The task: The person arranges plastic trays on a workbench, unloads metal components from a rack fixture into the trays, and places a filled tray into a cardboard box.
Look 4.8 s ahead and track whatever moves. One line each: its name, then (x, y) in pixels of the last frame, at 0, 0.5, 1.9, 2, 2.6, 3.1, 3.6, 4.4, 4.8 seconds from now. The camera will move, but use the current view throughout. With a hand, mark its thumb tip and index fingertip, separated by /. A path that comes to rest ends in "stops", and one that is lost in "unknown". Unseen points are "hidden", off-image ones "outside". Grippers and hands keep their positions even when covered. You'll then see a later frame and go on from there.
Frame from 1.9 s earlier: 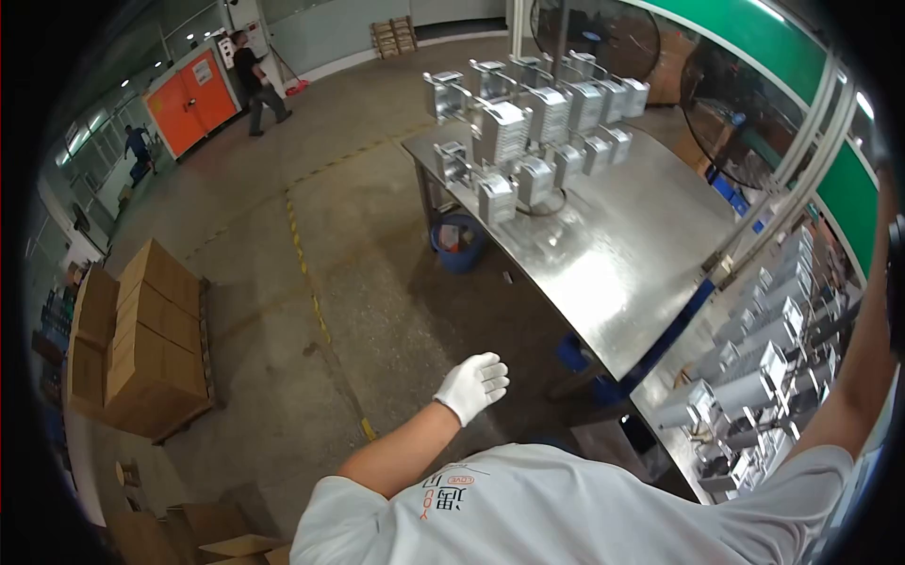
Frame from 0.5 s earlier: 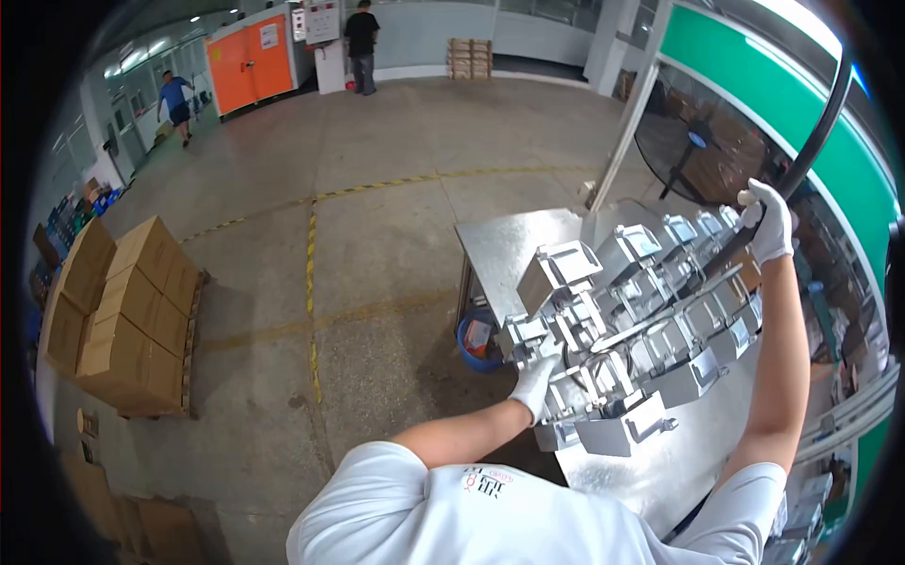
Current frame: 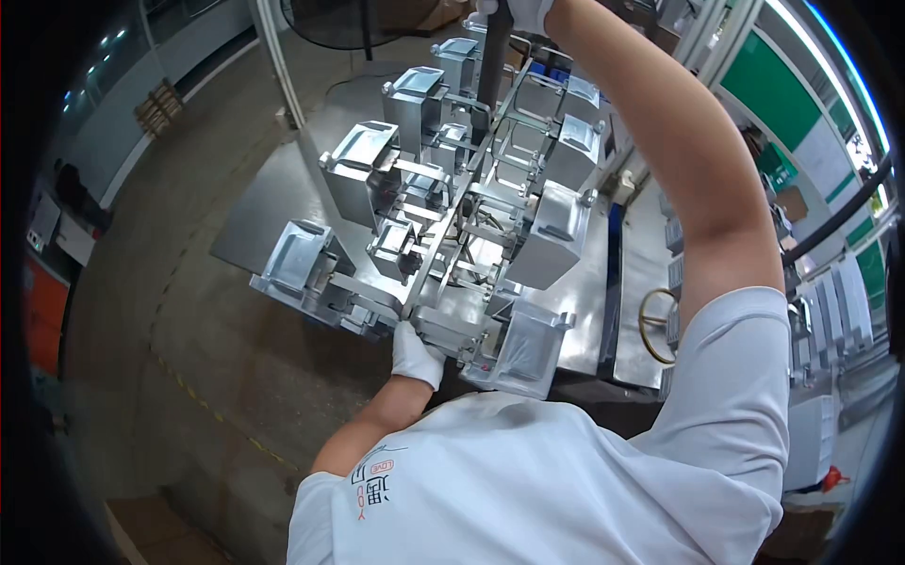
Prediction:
metal rack fixture loaded with components: (467, 198) (489, 204) (556, 247) stops
silver slotted metal component: hidden hidden (705, 391) (705, 391) (705, 391) (706, 385) (706, 394) (772, 368) (737, 368)
left hand: (415, 308)/(425, 299) (456, 333)/(463, 329) (522, 475)/(520, 465) (553, 472)/(547, 460) (696, 416)/(720, 399) (703, 378)/(714, 377) (685, 378)/(694, 378) (680, 390)/(703, 375) (683, 402)/(696, 393)
right hand: outside (503, 5)/(512, 3) (621, 498)/(621, 482) (625, 506)/(626, 494) (717, 461)/(720, 446) (711, 407)/(725, 360) (716, 410)/(713, 375) (773, 369)/(791, 376) (744, 373)/(744, 346)

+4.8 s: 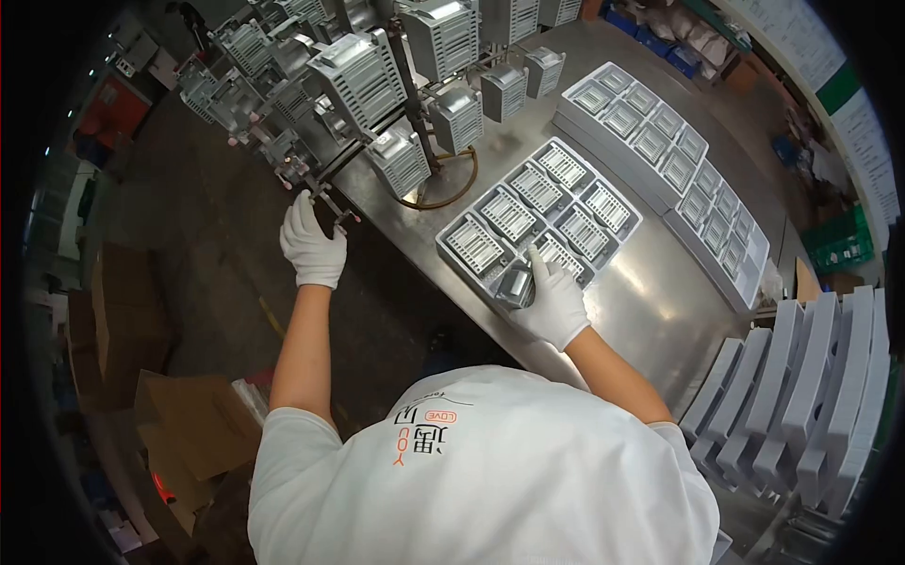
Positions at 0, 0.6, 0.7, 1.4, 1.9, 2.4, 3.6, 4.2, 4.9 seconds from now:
gray eight-compartment plastic tray: (539, 226) (540, 234) (539, 238) (474, 299) (241, 419) (160, 449) (237, 437) (215, 436) (175, 465)
silver slotted metal component: (516, 287) (525, 301) (528, 297) (429, 340) (246, 478) (190, 510) (246, 465) (227, 457) hidden
left hand: (333, 226)/(304, 192) (496, 272)/(478, 280) (495, 273)/(471, 278) (398, 313)/(413, 317) (228, 462)/(235, 453) (191, 505)/(188, 495) (249, 480)/(251, 475) (196, 448)/(202, 447) (237, 420)/(240, 410)
right hand: (520, 299)/(531, 246) (573, 203)/(589, 178) (589, 184)/(607, 158) (560, 263)/(556, 259) (255, 361)/(256, 360) (122, 406)/(130, 407) (199, 422)/(201, 416) (153, 318)/(152, 315) (345, 359)/(346, 346)

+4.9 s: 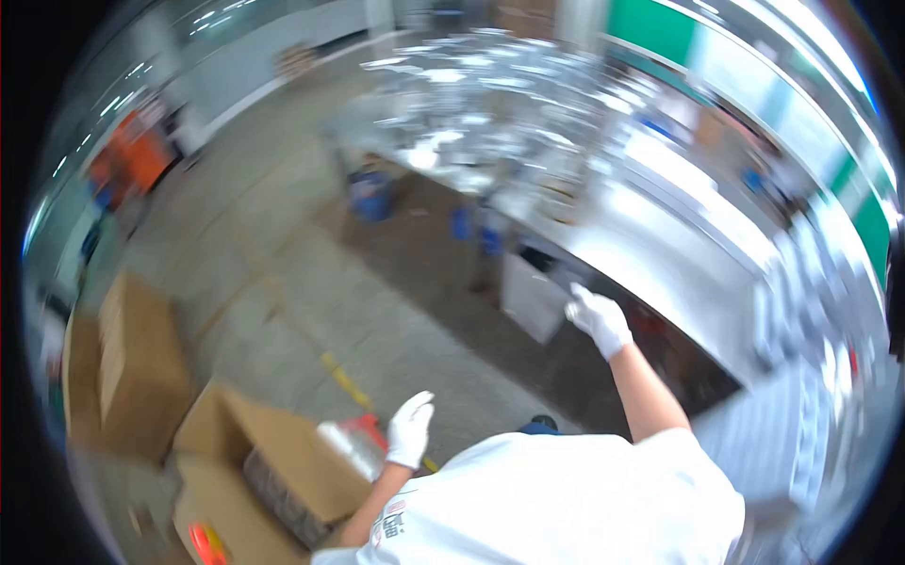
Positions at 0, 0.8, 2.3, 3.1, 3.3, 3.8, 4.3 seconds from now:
gray eight-compartment plastic tray: hidden (855, 247) (661, 239) stops
silver slotted metal component: (592, 177) (592, 177) (593, 173) (648, 200) (680, 191) (689, 185) (653, 207)
left hand: (427, 411)/(428, 400) (652, 314)/(649, 309) (577, 166)/(576, 172) (570, 160)/(574, 166) (565, 167)/(568, 168) (571, 161)/(573, 167) (562, 164)/(561, 175)
right hand: (588, 295)/(578, 293) (863, 281)/(866, 267) (585, 185)/(597, 160) (642, 203)/(640, 184) (679, 200)/(685, 193) (683, 194)/(693, 177) (653, 218)/(659, 199)

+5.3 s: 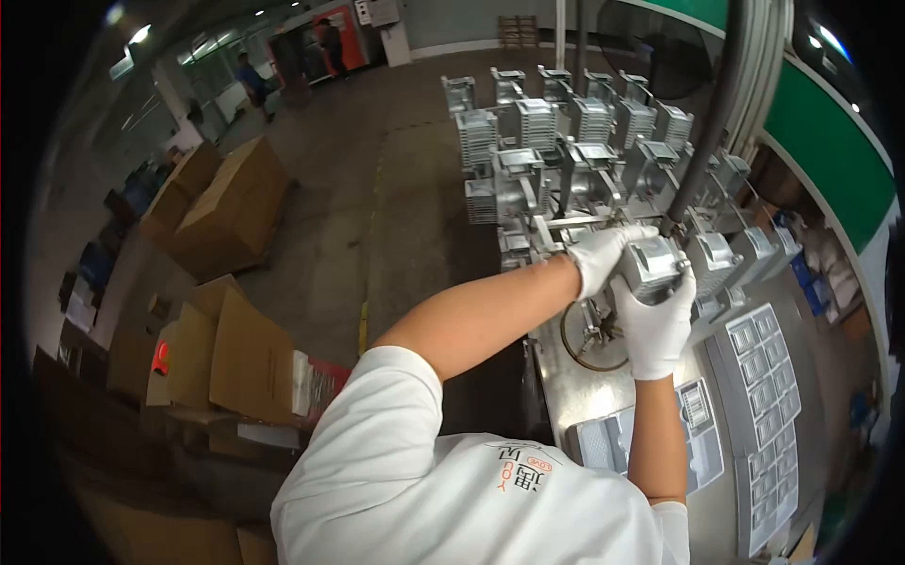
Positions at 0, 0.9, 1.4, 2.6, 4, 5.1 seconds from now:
silver slotted metal component: (652, 268) (679, 437) (728, 444) (708, 453) stops
silver slotted metal component: (659, 321) (659, 321) (659, 321) (669, 339) (697, 409) (700, 413)
silver slotted metal component: (711, 264) (711, 264) (711, 264) (711, 264) (711, 264) (708, 303)
left hand: (647, 228)/(656, 244) (645, 218)/(638, 236) (624, 272)/(602, 243) (645, 288)/(648, 296) (650, 270)/(652, 279) (702, 220)/(694, 241)
right hand: (623, 281)/(682, 262) (671, 447)/(674, 455) (716, 454)/(752, 433) (647, 341)/(687, 332) (683, 422)/(722, 397) (693, 309)/(737, 304)

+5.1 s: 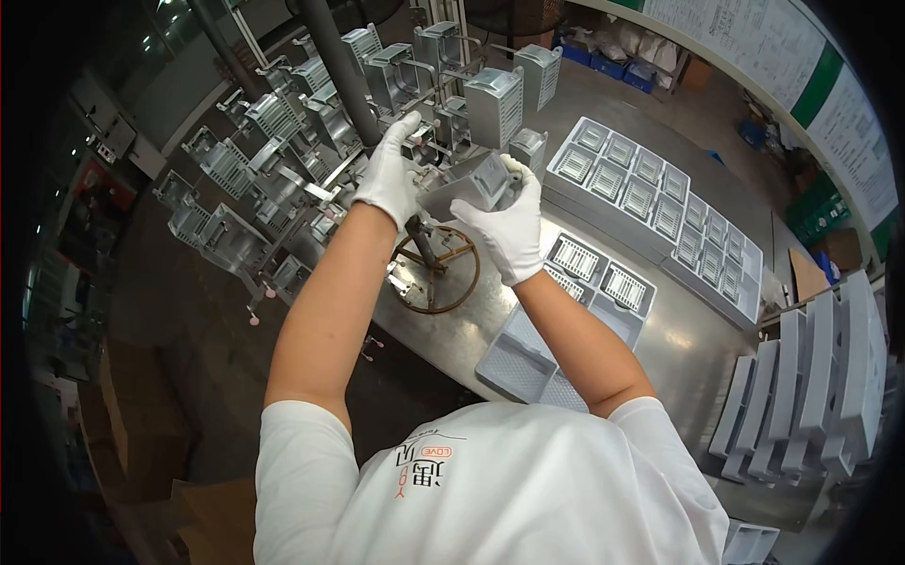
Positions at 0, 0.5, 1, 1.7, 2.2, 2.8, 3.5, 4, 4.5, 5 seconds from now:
silver slotted metal component: (470, 186) (560, 287) (602, 310) (602, 316) (615, 316) stops
silver slotted metal component: (501, 193) (501, 193) (501, 193) (501, 193) (494, 193) (518, 242) (543, 307) (526, 320) (541, 323) (541, 323)
silver slotted metal component: (493, 106) (493, 106) (493, 106) (493, 106) (493, 106) (493, 106) (493, 106) (493, 106) (492, 112) (548, 189)
left hand: (404, 116)/(420, 138) (401, 115)/(415, 142) (385, 130)/(409, 159) (484, 265)/(476, 244) (477, 179)/(490, 181) (480, 178)/(488, 192) (475, 174)/(482, 194) (447, 94)/(473, 106) (474, 79)/(495, 100) (472, 83)/(478, 105)
right hand: (461, 205)/(510, 157) (573, 295)/(585, 310) (603, 330)/(652, 278) (599, 312)/(606, 274) (484, 218)/(517, 169) (518, 252)/(536, 213) (554, 332)/(544, 298) (530, 326)/(536, 284) (479, 131)/(526, 85) (525, 215)/(559, 171)

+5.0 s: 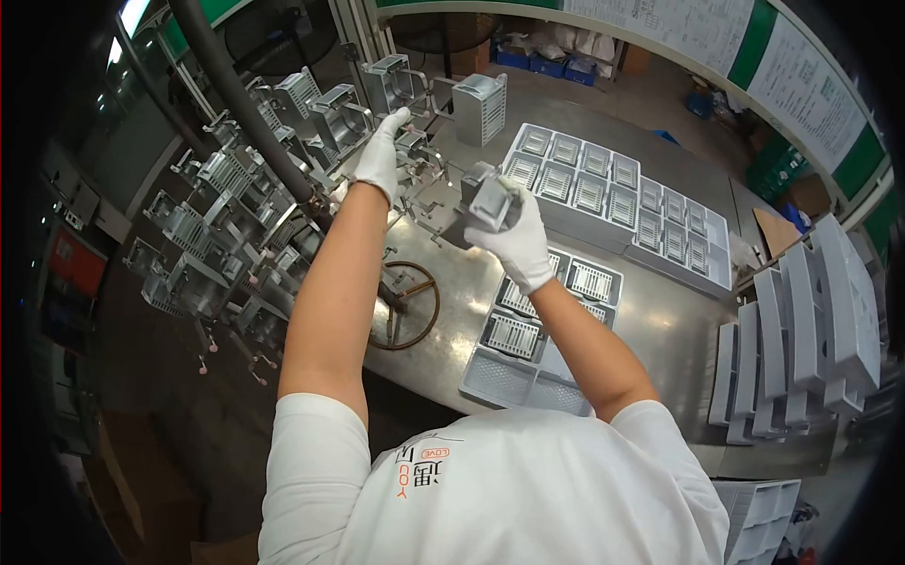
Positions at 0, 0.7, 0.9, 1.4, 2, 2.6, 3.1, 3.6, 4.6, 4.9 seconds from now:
silver slotted metal component: (488, 205) (569, 339) (585, 334) (560, 344) (571, 344) stops
silver slotted metal component: (481, 188) (481, 188) (481, 188) (481, 188) (479, 179) (499, 233) (518, 298) (500, 349) (504, 359) (504, 359)
left hand: (401, 114)/(411, 133) (401, 109)/(407, 131) (398, 118)/(398, 136) (512, 244)/(501, 224) (461, 164)/(471, 171) (454, 183)/(461, 195) (475, 369)/(469, 355) (464, 370)/(465, 366) (442, 80)/(457, 98) (459, 72)/(474, 89)
right hand: (469, 235)/(497, 184) (588, 345)/(583, 369) (582, 349)/(582, 313) (558, 348)/(562, 309) (473, 199)/(499, 161) (500, 240)/(516, 216) (535, 310)/(533, 320) (505, 365)/(509, 316) (486, 126)/(524, 92) (465, 117)/(504, 83)

